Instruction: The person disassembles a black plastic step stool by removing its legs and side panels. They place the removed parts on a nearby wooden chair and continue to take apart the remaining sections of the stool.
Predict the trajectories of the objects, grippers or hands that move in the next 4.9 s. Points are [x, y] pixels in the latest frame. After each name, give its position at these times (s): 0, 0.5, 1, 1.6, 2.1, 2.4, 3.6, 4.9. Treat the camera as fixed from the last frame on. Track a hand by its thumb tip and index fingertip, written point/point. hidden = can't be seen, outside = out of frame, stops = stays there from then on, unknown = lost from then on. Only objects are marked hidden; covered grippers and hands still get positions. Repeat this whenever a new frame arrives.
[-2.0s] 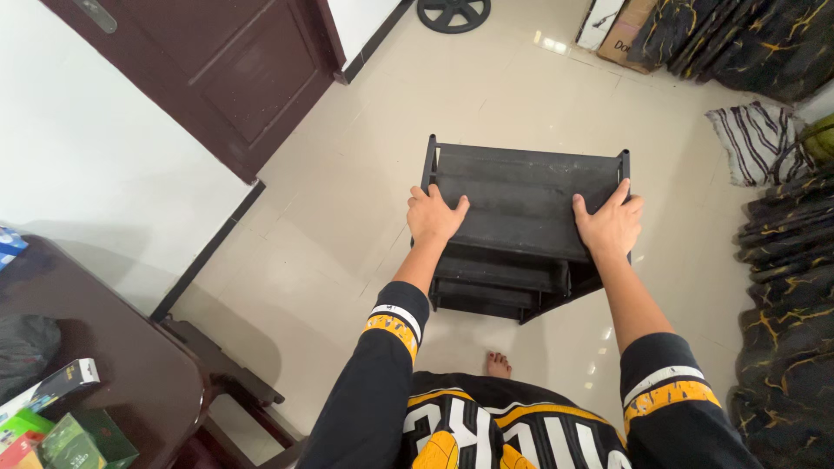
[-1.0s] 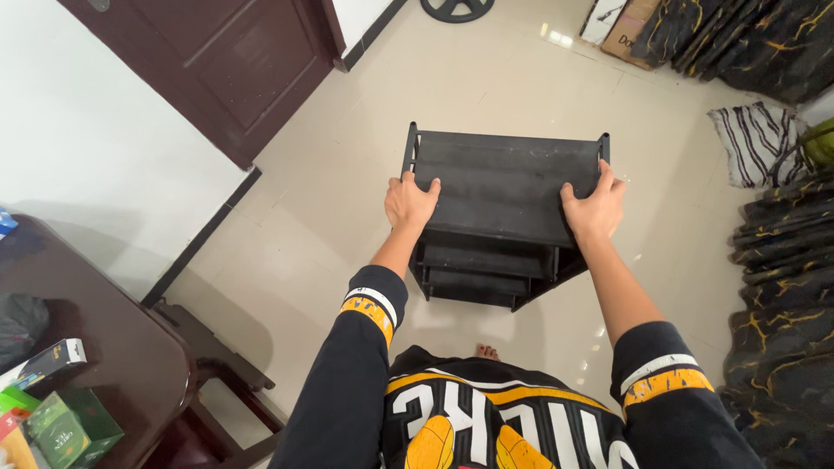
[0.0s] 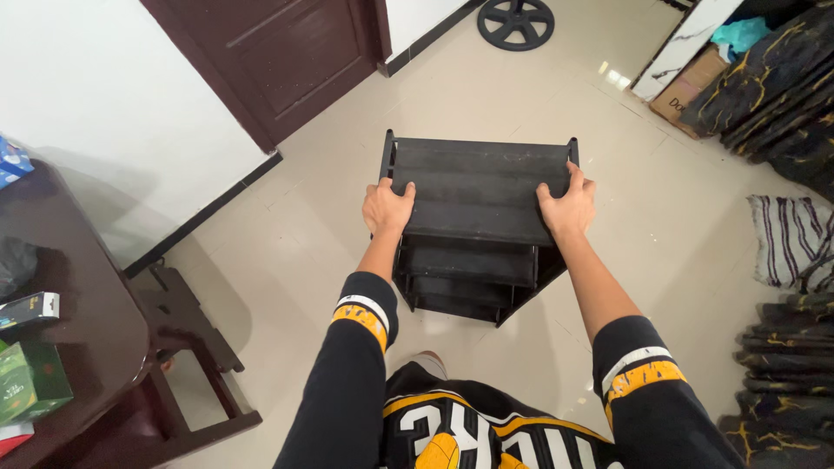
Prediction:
black plastic shelf rack (step stool): [478, 208] [479, 187] [465, 189] [441, 175] [446, 175] [444, 172] [450, 181] [477, 217]
left hand: [412, 186]/[388, 181] [405, 190]/[387, 186] [377, 208]/[366, 192] [348, 213]/[365, 224] [362, 211]/[369, 230] [377, 233]/[367, 229] [406, 272]/[396, 249] [378, 219]/[379, 202]
right hand: [542, 187]/[571, 164] [547, 168]/[568, 141] [530, 162]/[543, 133] [377, 253]/[365, 239] [395, 246]/[380, 243] [389, 246]/[380, 238] [412, 266]/[406, 257] [379, 211]/[379, 206]

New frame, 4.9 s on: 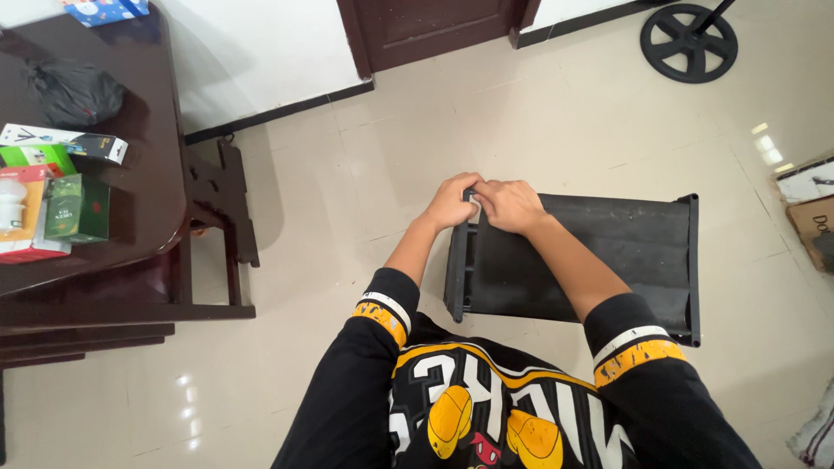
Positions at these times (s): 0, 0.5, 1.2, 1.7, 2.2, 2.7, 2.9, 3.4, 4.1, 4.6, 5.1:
black plastic shelf rack (step stool): [573, 261] [586, 262] [582, 270] [581, 251] [568, 251] [565, 248] [563, 249] [565, 250] [554, 256] [557, 256] [562, 261]
left hand: [472, 205]/[482, 189] [480, 202]/[481, 188] [479, 205]/[482, 194] [470, 178]/[478, 163] [475, 185]/[475, 175] [468, 180]/[469, 175] [465, 179]/[466, 173] [468, 183]/[468, 175] [560, 194]/[573, 168] [487, 192]/[488, 186] [485, 198]/[487, 198]
right hand: [477, 198]/[480, 192] [482, 202]/[487, 191] [482, 201]/[490, 195] [513, 207]/[510, 180] [666, 254]/[688, 235] [665, 254]/[682, 235] [665, 253]/[681, 233] [666, 252]/[682, 233] [660, 218]/[672, 218] [666, 218]/[677, 221] [675, 224]/[685, 228]

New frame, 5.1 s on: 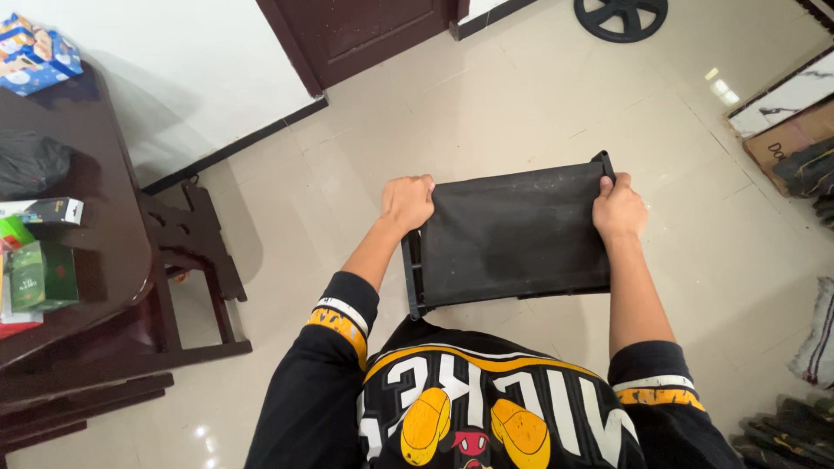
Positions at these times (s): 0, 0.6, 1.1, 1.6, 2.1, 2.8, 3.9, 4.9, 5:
black plastic shelf rack (step stool): [512, 236] [516, 239] [515, 235] [524, 235] [523, 232] [527, 236] [543, 236] [542, 213] [542, 213]
thin black rod: hidden hidden [495, 174] [454, 175] [363, 177] [356, 190] [328, 172] [588, 241] [621, 232]
left hand: [426, 190]/[429, 190] [418, 195]/[432, 176] [412, 183]/[409, 181] [380, 166]/[384, 189] [269, 175]/[285, 184] [276, 192]/[297, 185] [315, 183]/[315, 176] [543, 255]/[558, 235] [525, 242]/[531, 209]
right hand: [607, 180]/[618, 183] [614, 184]/[623, 187] [615, 182]/[623, 184] [625, 184]/[634, 187] [630, 180]/[635, 179] [429, 204]/[422, 186] [484, 201]/[482, 191] [551, 276]/[556, 255] [582, 272]/[587, 253]

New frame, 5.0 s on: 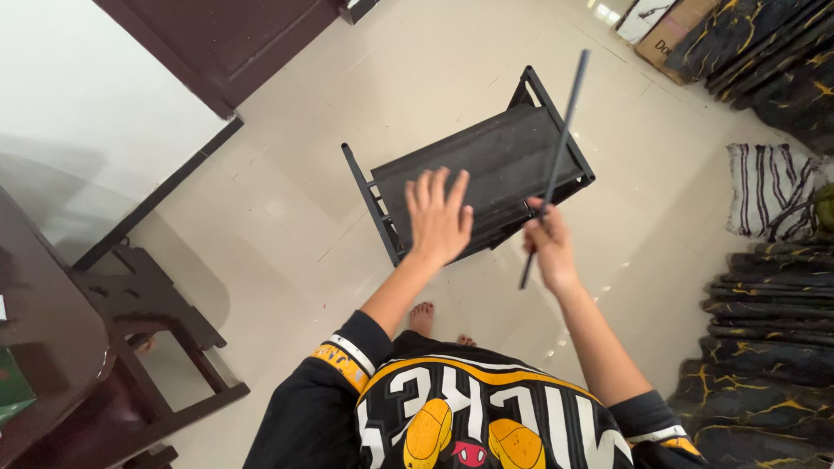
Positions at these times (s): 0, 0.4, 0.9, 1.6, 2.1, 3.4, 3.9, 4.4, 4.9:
black plastic shelf rack (step stool): [469, 176] [478, 190] [486, 195] [499, 206] [500, 160] stops
thin black rod: [554, 169] [598, 94] [483, 117] [386, 195] [285, 262] [49, 418] [49, 436] [58, 462] outside
dark red wooden chair: [141, 414] [141, 414] [141, 414] [141, 414] [141, 414] outside outside outside outside
left hand: [465, 209]/[460, 175] [448, 210]/[441, 190] [446, 193]/[441, 215] [388, 224]/[376, 201] [325, 304]/[312, 288] outside [27, 468]/[35, 468] outside outside
right hand: [529, 220]/[529, 200] [594, 168]/[600, 158] [510, 146]/[511, 141] [412, 210]/[409, 196] [342, 288]/[339, 281] [51, 448]/[49, 440] [43, 462]/[36, 460] outside outside

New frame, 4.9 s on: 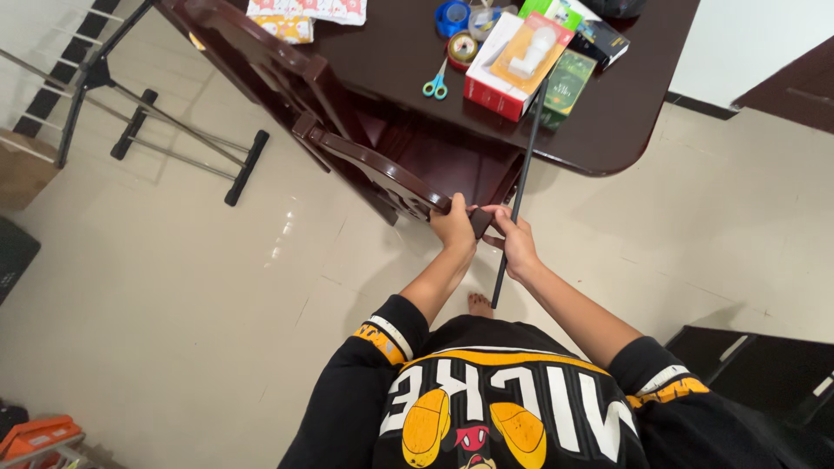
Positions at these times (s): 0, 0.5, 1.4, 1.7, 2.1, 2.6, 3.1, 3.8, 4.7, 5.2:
thin black rod: [521, 186] [496, 226] [534, 304] [580, 321] [663, 338] [702, 323] [728, 386] [733, 274] [703, 230] [693, 223]
dark red wooden chair: [417, 176] [437, 197] [524, 258] [572, 282] [644, 302] [696, 297] [710, 264] [753, 241] stops
left hand: [457, 194]/[456, 199] [447, 233]/[447, 238] [497, 289]/[495, 292] [543, 296]/[541, 296] [611, 300]/[608, 298] [682, 259]/[675, 258] [721, 211]/[723, 171] [666, 287]/[673, 272] [644, 273]/[662, 260] [668, 299]/[693, 293]
right hand: [500, 211]/[484, 211] [477, 245]/[461, 244] [510, 330]/[500, 311] [548, 339]/[545, 317] [613, 343]/[611, 323] [667, 329]/[660, 310] [730, 364]/[723, 367] [702, 318]/[702, 310] [681, 372]/[683, 364] [717, 374]/[718, 362]

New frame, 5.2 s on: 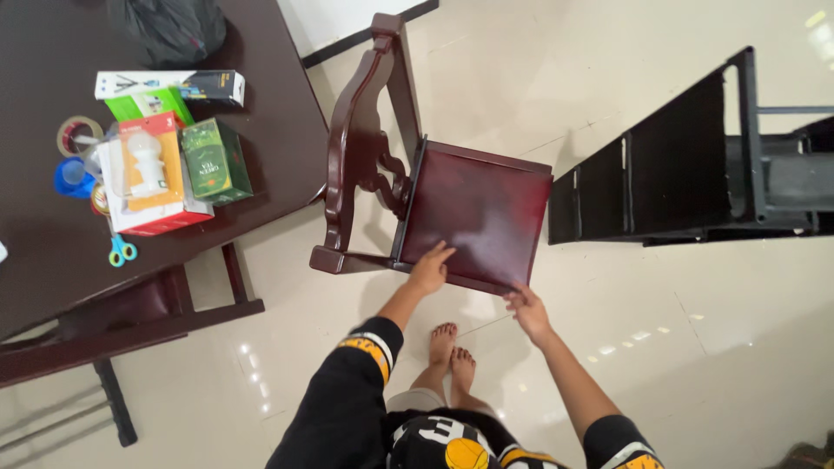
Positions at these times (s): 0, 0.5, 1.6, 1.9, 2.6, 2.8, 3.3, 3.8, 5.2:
black plastic shelf rack (step stool): [704, 167] [704, 167] [704, 167] [735, 164] [729, 186] [732, 178] [739, 179] [734, 185] [740, 188]
left hand: [443, 265]/[455, 246] [560, 259]/[571, 234] [717, 106]/[724, 60] [696, 63]/[677, 40] [705, 85]/[688, 61] [705, 81]/[690, 58] [706, 78]/[692, 55] [713, 78]/[701, 56] [711, 80]/[700, 59]
right hand: [512, 293]/[512, 279] [642, 253]/[634, 236] outside [808, 135]/[804, 116] [715, 131]/[701, 125] [712, 126]/[694, 128] [711, 131]/[700, 121] [684, 118]/[681, 130] [712, 134]/[703, 124]

